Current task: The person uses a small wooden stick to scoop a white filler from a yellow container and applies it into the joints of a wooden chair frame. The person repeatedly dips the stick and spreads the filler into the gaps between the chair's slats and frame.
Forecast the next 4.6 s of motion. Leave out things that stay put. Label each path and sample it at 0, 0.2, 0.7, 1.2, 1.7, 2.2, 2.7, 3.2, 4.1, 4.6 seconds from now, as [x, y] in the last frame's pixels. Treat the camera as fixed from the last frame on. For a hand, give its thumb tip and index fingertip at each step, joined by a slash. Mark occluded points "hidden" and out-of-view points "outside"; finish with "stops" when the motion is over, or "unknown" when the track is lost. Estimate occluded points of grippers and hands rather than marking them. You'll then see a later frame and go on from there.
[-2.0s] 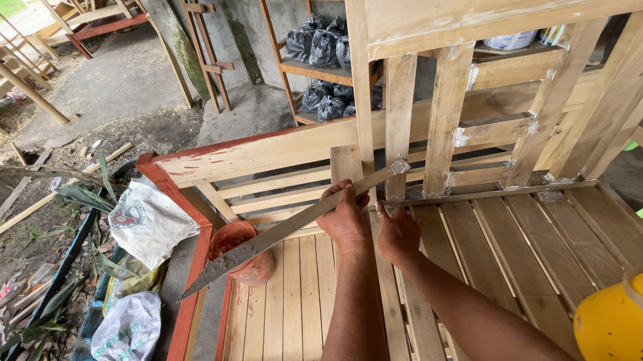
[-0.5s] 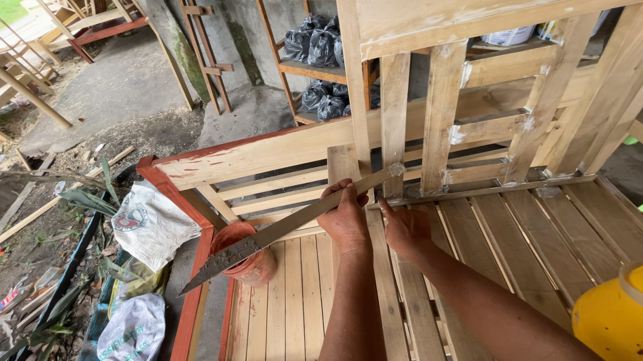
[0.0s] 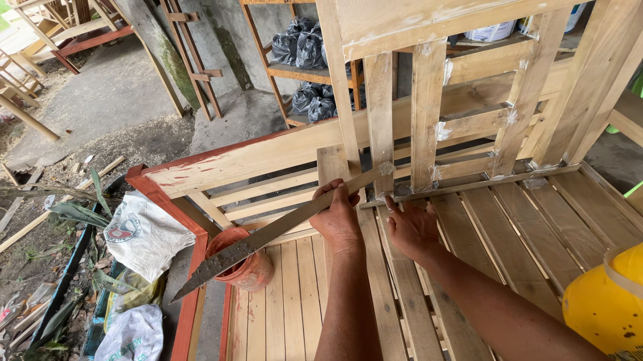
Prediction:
right hand: [391, 220]/[387, 197] [383, 221]/[385, 196] [376, 222]/[373, 198] [374, 223]/[373, 201] [379, 227]/[372, 203] [373, 224]/[373, 191] [382, 229]/[385, 202] [379, 226]/[383, 202] [380, 223]/[386, 199] [382, 222]/[391, 202]

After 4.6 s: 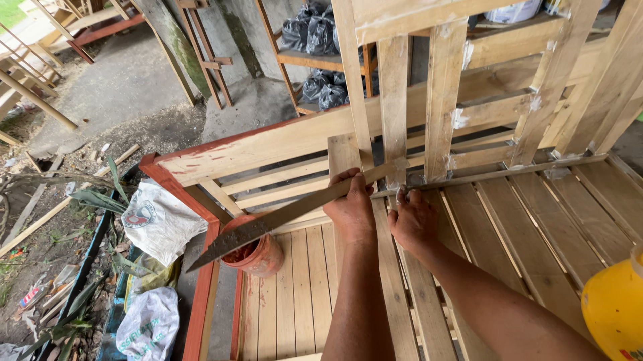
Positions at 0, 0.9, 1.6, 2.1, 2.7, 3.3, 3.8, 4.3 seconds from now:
long flat pointed wooden stick: [296, 210] [294, 208] [293, 210] [294, 210] [292, 211] [287, 210] [286, 208] [283, 221]
right hand: [392, 212]/[402, 191] [397, 210]/[401, 189] [393, 211]/[393, 195] [386, 214]/[392, 198] [391, 214]/[399, 197] [409, 200]/[390, 178] [405, 200]/[392, 176] [383, 200]/[383, 184]

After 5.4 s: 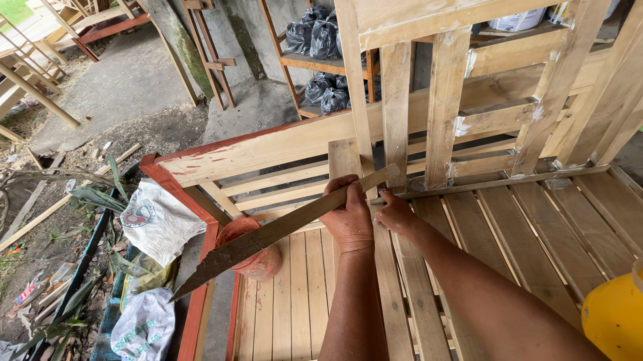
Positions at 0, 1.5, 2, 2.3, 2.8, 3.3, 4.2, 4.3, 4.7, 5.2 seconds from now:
right hand: [380, 216]/[382, 190] [406, 193]/[410, 182] [413, 191]/[417, 178] [414, 193]/[418, 179] [419, 196]/[415, 175] [399, 218]/[393, 206] [382, 200]/[389, 205] [383, 203]/[387, 200] [388, 205]/[389, 203] [393, 213]/[386, 192]

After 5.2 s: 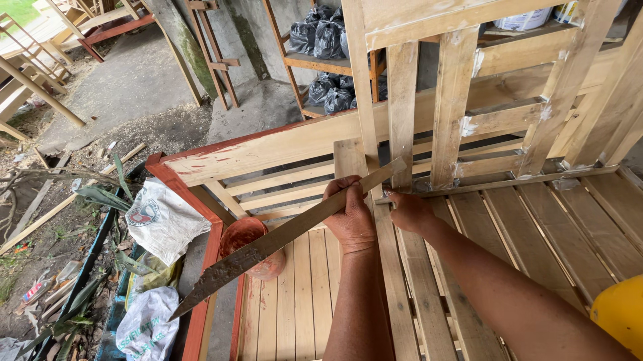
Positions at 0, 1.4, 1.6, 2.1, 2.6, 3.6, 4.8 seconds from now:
right hand: [397, 213]/[390, 192] [395, 220]/[389, 190] [388, 224]/[389, 194] [360, 207]/[360, 203] [376, 217]/[380, 207] [364, 207]/[380, 206] [360, 210]/[355, 205]

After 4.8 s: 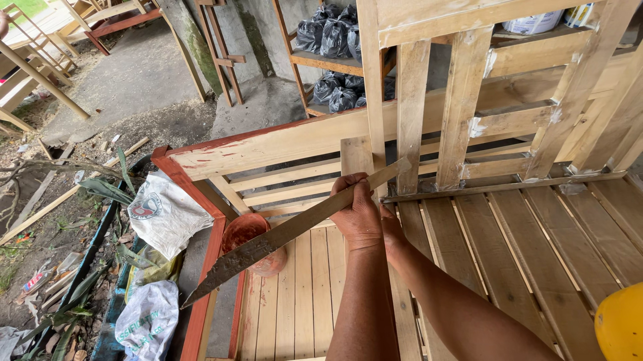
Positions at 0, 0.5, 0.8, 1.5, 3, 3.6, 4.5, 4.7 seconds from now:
right hand: [363, 209]/[358, 204] [367, 200]/[359, 202] [359, 209]/[356, 195] [380, 200]/[359, 200] [369, 200]/[360, 201] [378, 209]/[373, 208] [393, 210]/[395, 190] [392, 212]/[392, 188]

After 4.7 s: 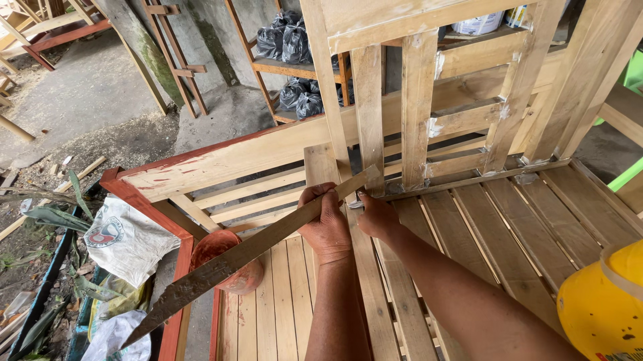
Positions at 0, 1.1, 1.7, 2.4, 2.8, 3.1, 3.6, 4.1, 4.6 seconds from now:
right hand: [362, 215]/[361, 191] [355, 216]/[359, 192] [355, 218]/[356, 193] [365, 218]/[367, 195] [365, 226]/[364, 196] [358, 220]/[358, 193] [370, 212]/[376, 183] [363, 222]/[372, 185] [375, 215]/[381, 182]

